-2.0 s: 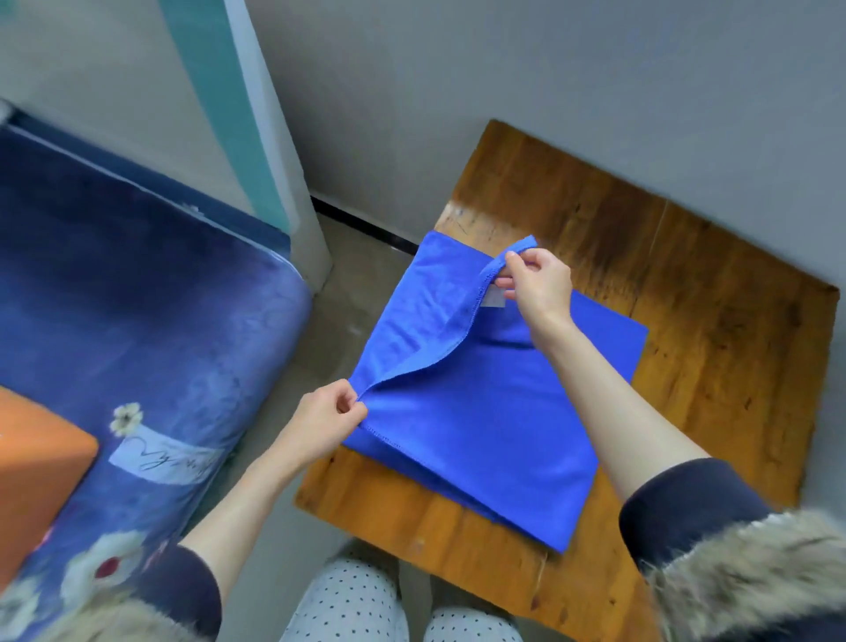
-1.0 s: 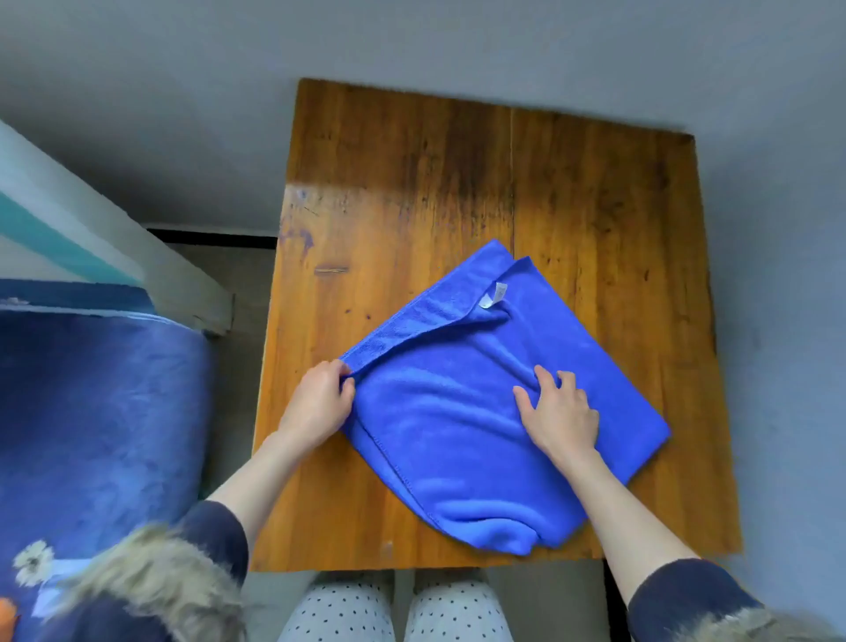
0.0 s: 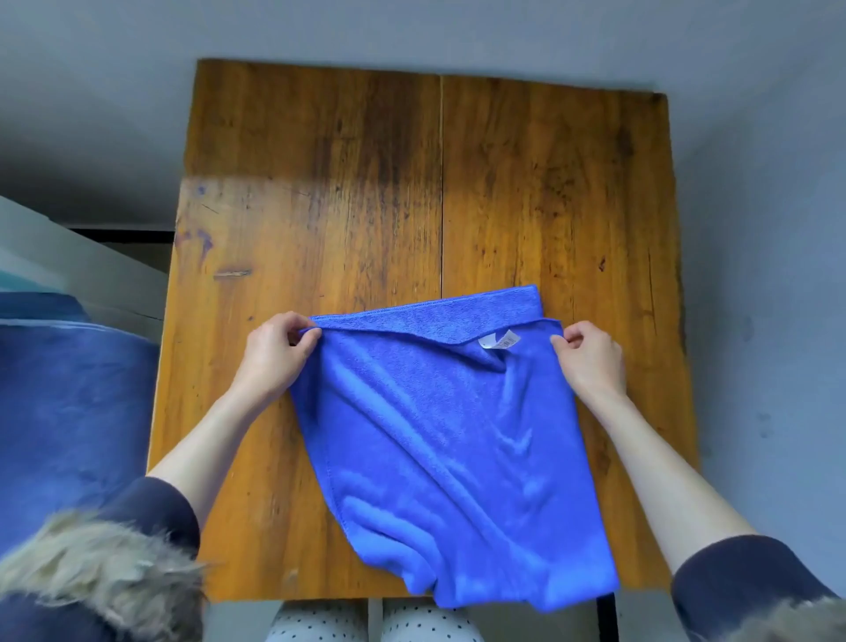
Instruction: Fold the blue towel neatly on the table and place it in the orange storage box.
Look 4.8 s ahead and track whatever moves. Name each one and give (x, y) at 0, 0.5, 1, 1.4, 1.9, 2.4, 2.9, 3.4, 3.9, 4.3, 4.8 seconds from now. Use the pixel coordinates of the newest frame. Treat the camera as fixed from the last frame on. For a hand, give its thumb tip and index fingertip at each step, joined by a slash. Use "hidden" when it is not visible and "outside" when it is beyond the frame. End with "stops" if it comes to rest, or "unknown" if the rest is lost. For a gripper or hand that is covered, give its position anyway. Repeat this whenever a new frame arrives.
blue towel: (449, 443) (451, 430) (446, 430) (445, 429) (418, 378) hidden hidden hidden hidden hidden (348, 131)
left hand: (314, 327)/(318, 332) (288, 328)/(289, 334) (292, 333)/(288, 330) (298, 349)/(293, 351) (193, 260)/(206, 265) unknown
right hand: (558, 336)/(561, 338) (567, 295)/(561, 292) (506, 277)/(509, 277) (525, 270)/(524, 274) (787, 230)/(804, 222) unknown

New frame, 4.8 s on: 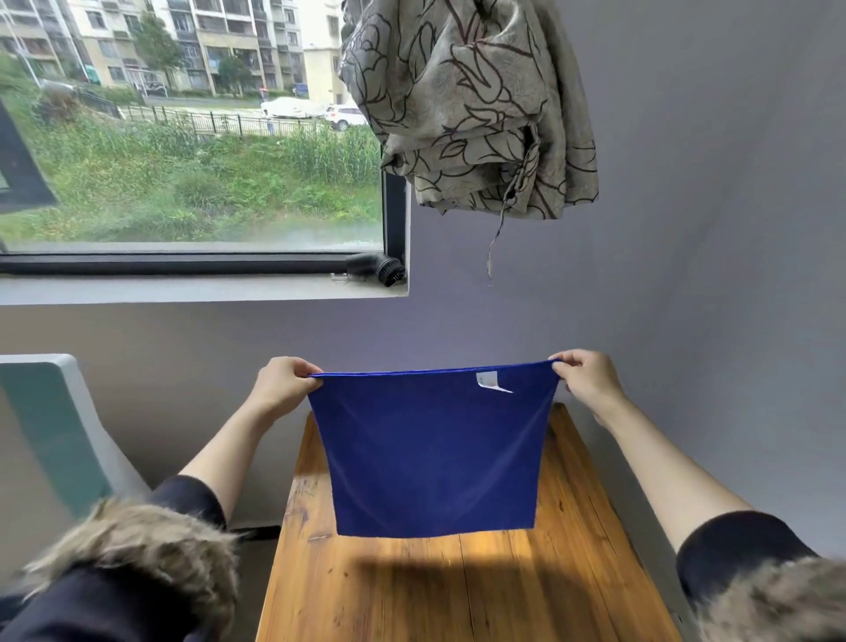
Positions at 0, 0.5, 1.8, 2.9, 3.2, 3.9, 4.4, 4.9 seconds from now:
blue towel: (434, 447) (434, 427) (449, 611) stops
left hand: (314, 381)/(326, 381) (317, 407)/(328, 398) (344, 555)/(352, 550) (347, 545)/(347, 536) (399, 580)/(400, 549) (394, 599)/(390, 564) (383, 604)/(382, 574) (347, 613)/(334, 618)
right hand: (556, 366)/(546, 366) (570, 389)/(559, 381) (549, 550)/(541, 541) (531, 527)/(527, 520) (491, 546)/(491, 529) (496, 567)/(500, 538) (490, 578)/(501, 545) (421, 638)/(428, 587)

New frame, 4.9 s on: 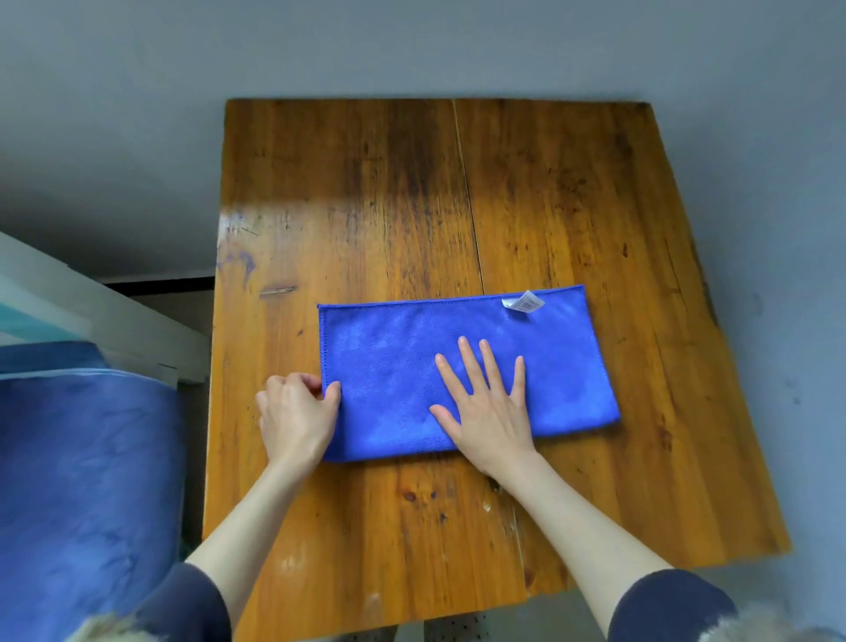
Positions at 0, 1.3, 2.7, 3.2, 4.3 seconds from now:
blue towel: (463, 376) (531, 374) (522, 370) stops
left hand: (332, 379)/(315, 383) (524, 331)/(530, 306) (522, 390)/(515, 352) (520, 345)/(515, 309) (466, 373)/(463, 352)
right hand: (433, 404)/(441, 349) (586, 410)/(573, 392) (591, 387)/(603, 358) (546, 356)/(552, 316) (562, 374)/(568, 369)

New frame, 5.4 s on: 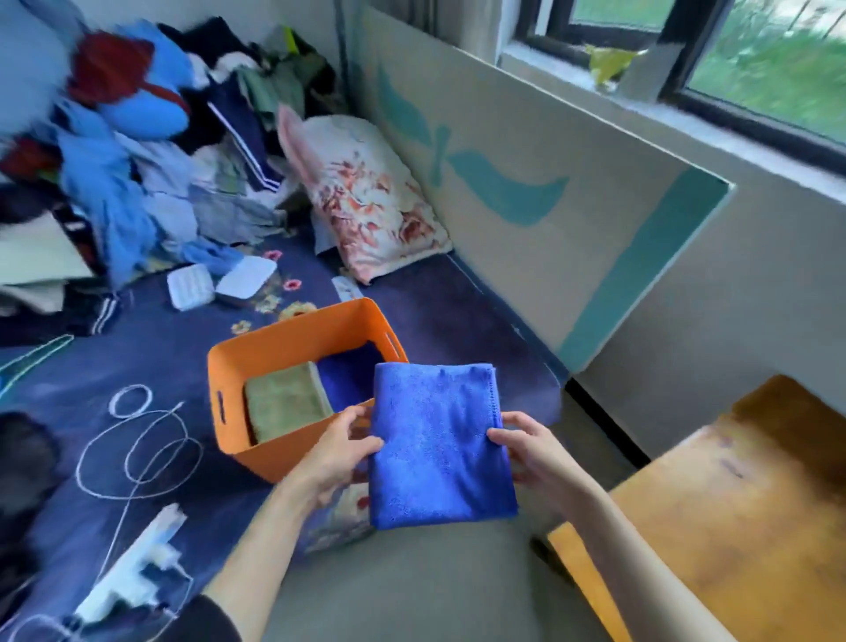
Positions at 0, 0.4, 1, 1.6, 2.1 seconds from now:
blue towel: (440, 443) (325, 389) (342, 373) (344, 369) (351, 379)
left hand: (381, 446)/(383, 418) (276, 400)/(271, 381) (312, 383)/(308, 376) (328, 387)/(320, 370) (351, 406)/(338, 362)
right hand: (488, 437)/(486, 427) (359, 370)/(357, 366) (363, 360)/(364, 358) (371, 358)/(367, 340) (366, 400)/(355, 359)

